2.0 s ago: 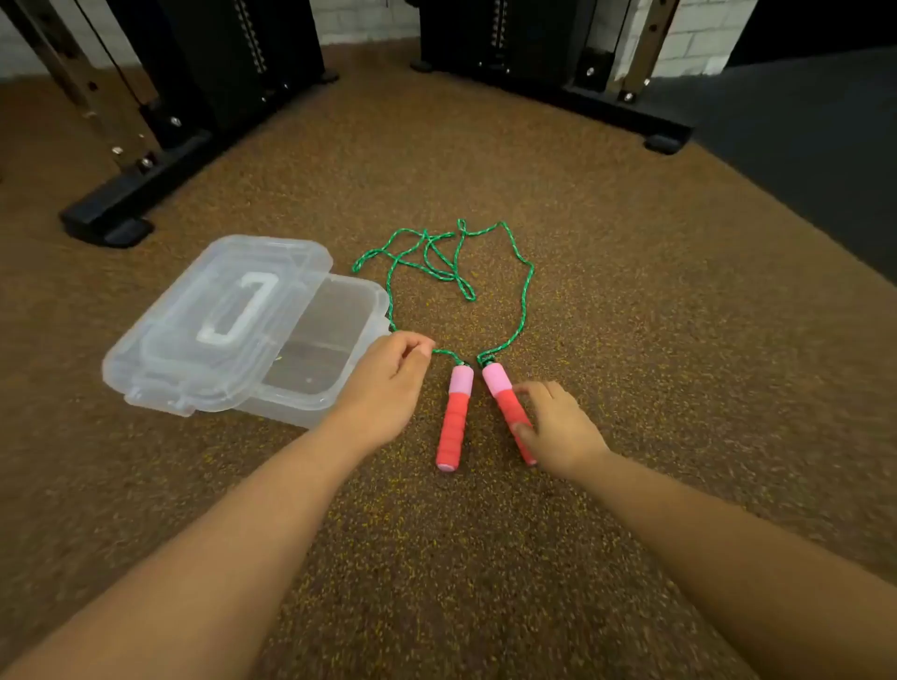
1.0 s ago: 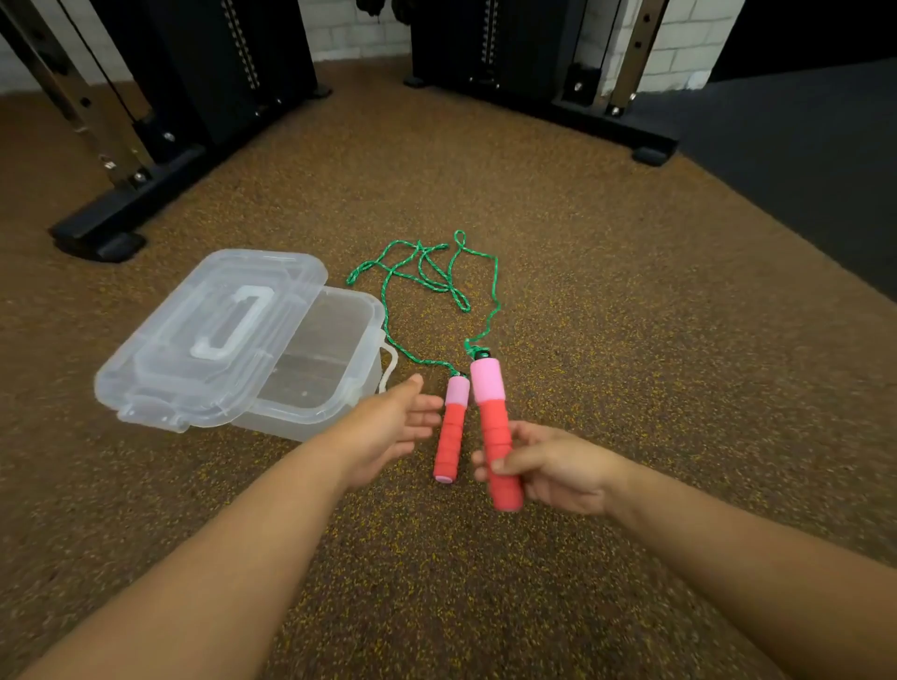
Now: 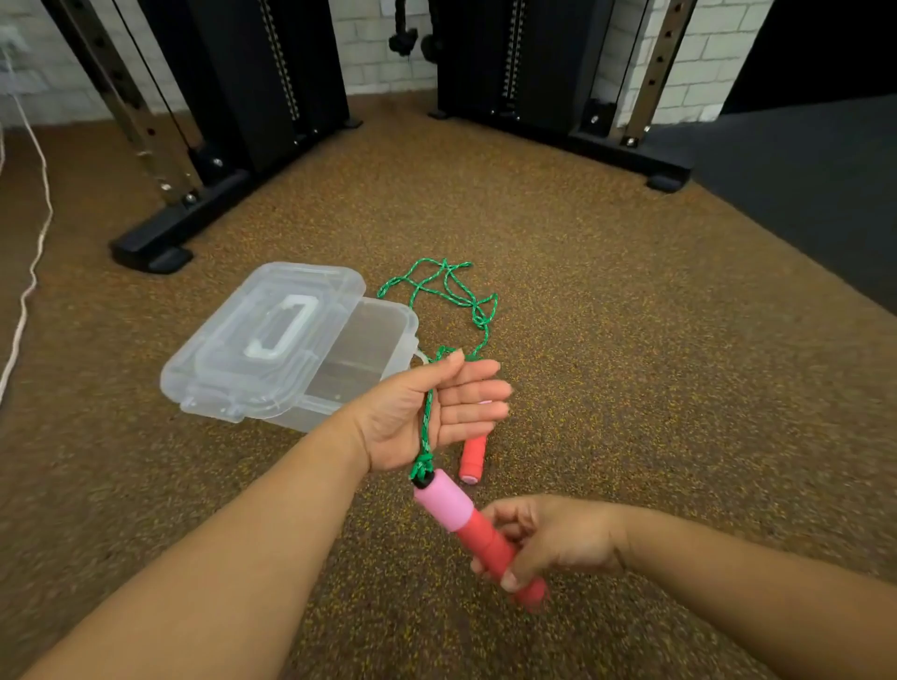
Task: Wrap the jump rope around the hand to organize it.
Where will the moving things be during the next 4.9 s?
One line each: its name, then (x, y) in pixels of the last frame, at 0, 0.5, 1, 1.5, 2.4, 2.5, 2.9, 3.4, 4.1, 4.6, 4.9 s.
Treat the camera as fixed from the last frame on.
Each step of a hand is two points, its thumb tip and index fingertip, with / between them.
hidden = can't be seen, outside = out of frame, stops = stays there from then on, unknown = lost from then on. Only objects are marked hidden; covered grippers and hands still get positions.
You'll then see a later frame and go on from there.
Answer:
green jump rope with pink and red handles: (437, 379) (454, 388) (404, 410) (387, 428) (393, 438) (393, 438) (383, 433) (370, 406) (383, 431) (375, 447) (363, 418)
left hand: (460, 359)/(495, 377) (474, 391)/(515, 423) (439, 371)/(483, 395) (396, 346)/(443, 359) (393, 343)/(477, 473) (400, 346)/(478, 475) (431, 386)/(475, 404) (377, 330)/(416, 333) (377, 333)/(468, 419) (434, 408)/(467, 441) (397, 352)/(432, 372)
right hand: (509, 589)/(470, 546) (511, 430)/(493, 395) (456, 451)/(447, 475) (422, 482)/(418, 499) (426, 376)/(429, 390) (429, 373)/(431, 387) (441, 386)/(430, 406) (406, 494)/(411, 508) (409, 403)/(414, 405) (429, 381)/(435, 406) (442, 410)/(431, 435)

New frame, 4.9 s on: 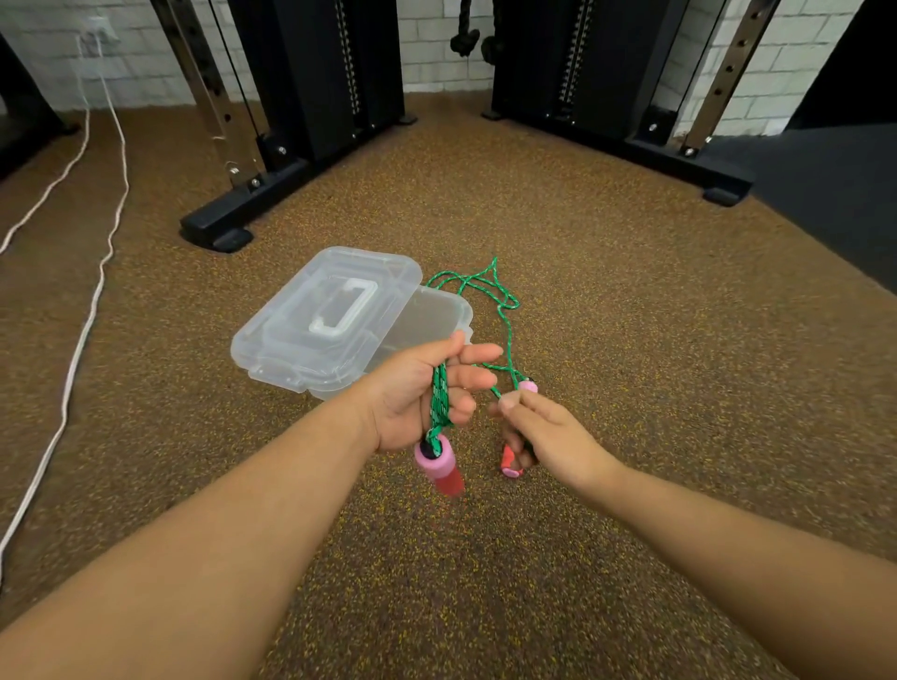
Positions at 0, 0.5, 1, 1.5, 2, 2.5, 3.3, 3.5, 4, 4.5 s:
green jump rope with pink and red handles: (440, 393) (426, 390) (424, 378) (440, 379) (456, 402) (469, 399) (443, 364) (441, 363) (453, 388) (465, 419)
left hand: (467, 335)/(504, 356) (443, 328)/(476, 352) (423, 310)/(466, 320) (411, 291)/(479, 345) (443, 301)/(529, 398) (500, 336)/(534, 414) (430, 293)/(467, 300) (414, 292)/(457, 310) (425, 292)/(519, 374) (513, 380)/(547, 423)
right hand: (502, 396)/(489, 420) (549, 366)/(524, 388) (486, 413)/(485, 443) (443, 458)/(447, 471) (471, 362)/(470, 357) (501, 334)/(508, 348) (461, 446)/(460, 462) (448, 464)/(446, 477) (478, 361)/(481, 382) (506, 338)/(508, 359)

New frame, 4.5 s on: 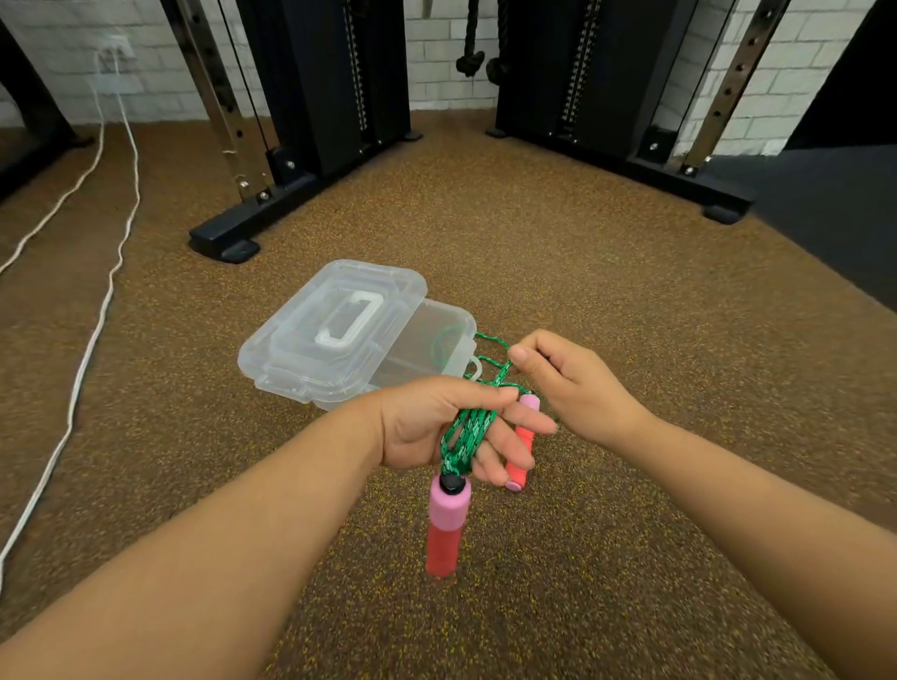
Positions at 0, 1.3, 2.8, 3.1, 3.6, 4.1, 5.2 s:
green jump rope with pink and red handles: (469, 432) (462, 408) (450, 399) (439, 376) (458, 408) (462, 425) (443, 413)
left hand: (518, 393)/(551, 436) (449, 316)/(527, 404) (449, 313)/(484, 322) (407, 299)/(461, 321) (430, 306)/(523, 407) (504, 366)/(547, 428) (424, 309)/(510, 414)
right hand: (510, 352)/(512, 372) (492, 364)/(510, 389) (506, 412)/(496, 441) (476, 457)/(472, 474) (477, 373)/(478, 392) (491, 347)/(502, 370) (467, 341)/(472, 367)

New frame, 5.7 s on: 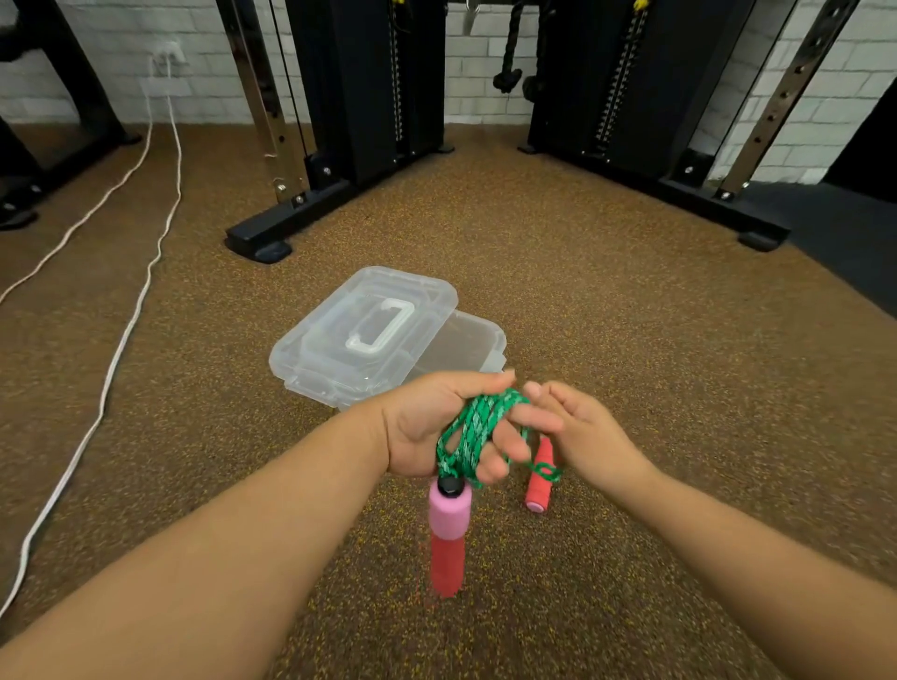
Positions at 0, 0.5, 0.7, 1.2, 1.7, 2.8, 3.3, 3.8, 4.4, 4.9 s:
green jump rope with pink and red handles: (474, 432) (470, 389) (471, 389) (477, 440) (485, 426) (477, 437) (464, 429) (449, 413) (474, 441) (460, 398)
left hand: (518, 380)/(564, 438) (428, 302)/(498, 340) (430, 297)/(500, 345) (516, 368)/(534, 458) (526, 423)/(530, 456) (520, 402)/(511, 432) (506, 411)/(501, 439) (476, 370)/(482, 397) (508, 366)/(500, 395) (469, 327)/(517, 362)
right hand: (521, 384)/(522, 421) (488, 471)/(493, 493) (483, 463)/(489, 486) (528, 389)/(523, 389) (559, 381)/(548, 377) (521, 416)/(526, 375) (554, 396)/(528, 395) (560, 396)/(548, 399) (507, 447)/(483, 398) (505, 471)/(504, 494)

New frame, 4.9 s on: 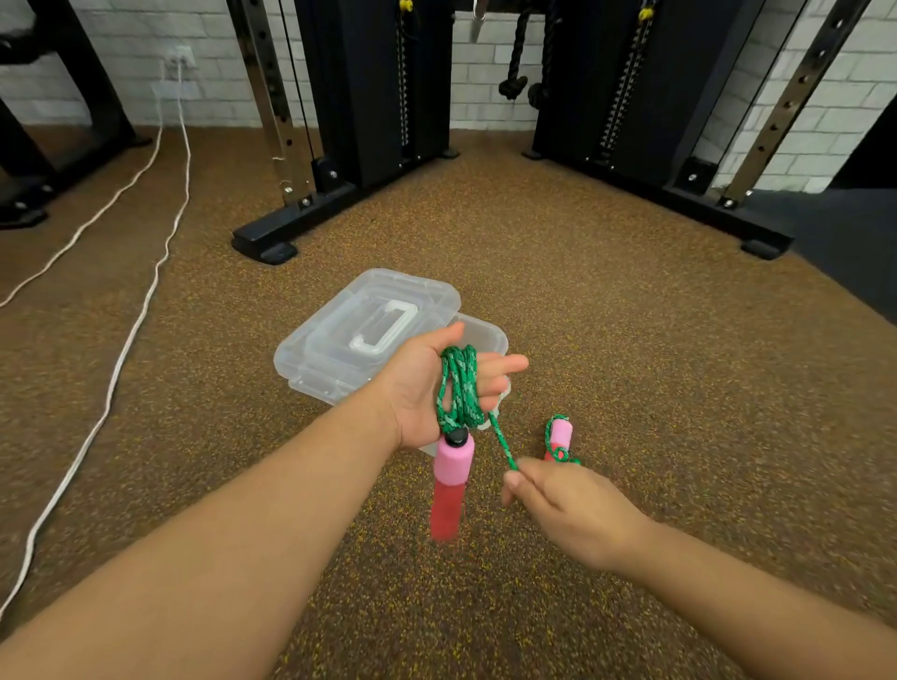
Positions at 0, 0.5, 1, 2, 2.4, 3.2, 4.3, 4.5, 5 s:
green jump rope with pink and red handles: (461, 398) (481, 422) (485, 439) (453, 379) (442, 389) (476, 388) (479, 412) (478, 421) (472, 414)
left hand: (471, 329)/(518, 364) (498, 343)/(532, 398) (514, 344)/(550, 460) (449, 302)/(492, 326) (444, 331)/(467, 355) (478, 299)/(496, 319) (508, 326)/(523, 429) (540, 376)/(543, 442) (514, 378)/(512, 405)
right hand: (504, 471)/(503, 495) (510, 444)/(498, 473) (537, 368)/(543, 404) (526, 397)/(526, 408) (615, 328)/(594, 349) (502, 401)/(484, 411) (526, 379)/(532, 404) (531, 367)/(531, 367) (542, 400)/(536, 383)

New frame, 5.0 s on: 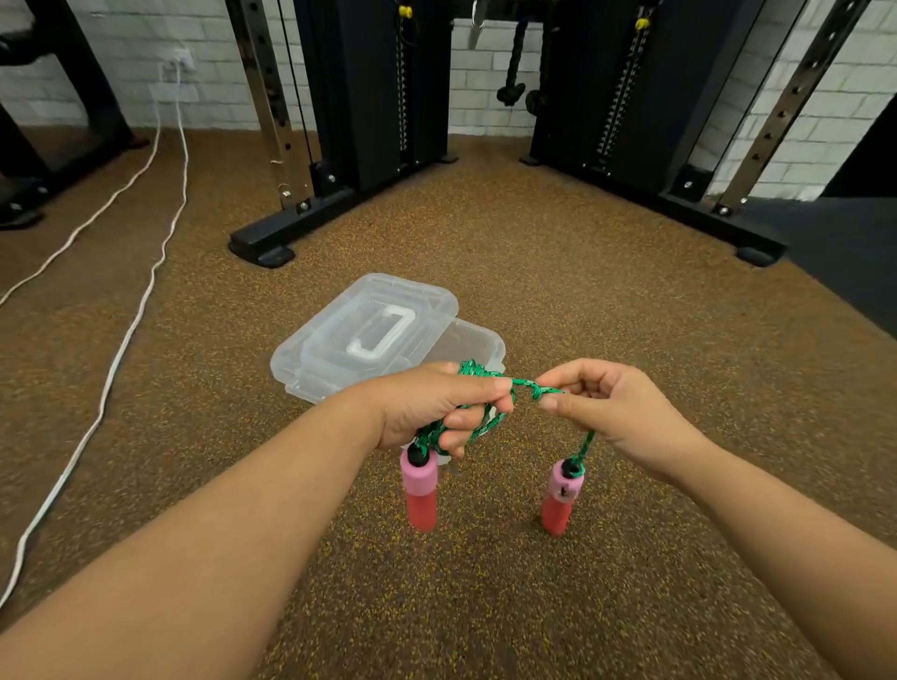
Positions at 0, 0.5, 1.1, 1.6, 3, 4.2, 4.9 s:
green jump rope with pink and red handles: (469, 421) (471, 409) (465, 381) (450, 369) (490, 463) (495, 446) (505, 480)
left hand: (512, 385)/(509, 412) (504, 374)/(501, 401) (462, 301)/(472, 319) (419, 310)/(472, 323) (521, 494)/(496, 476) (536, 428)/(529, 454) (528, 436)/(542, 446)
right hand: (539, 407)/(534, 390) (574, 351)/(562, 391) (533, 416)/(522, 436) (504, 442)/(485, 456) (508, 503)/(476, 454) (498, 497)/(485, 408) (482, 463)/(476, 404)

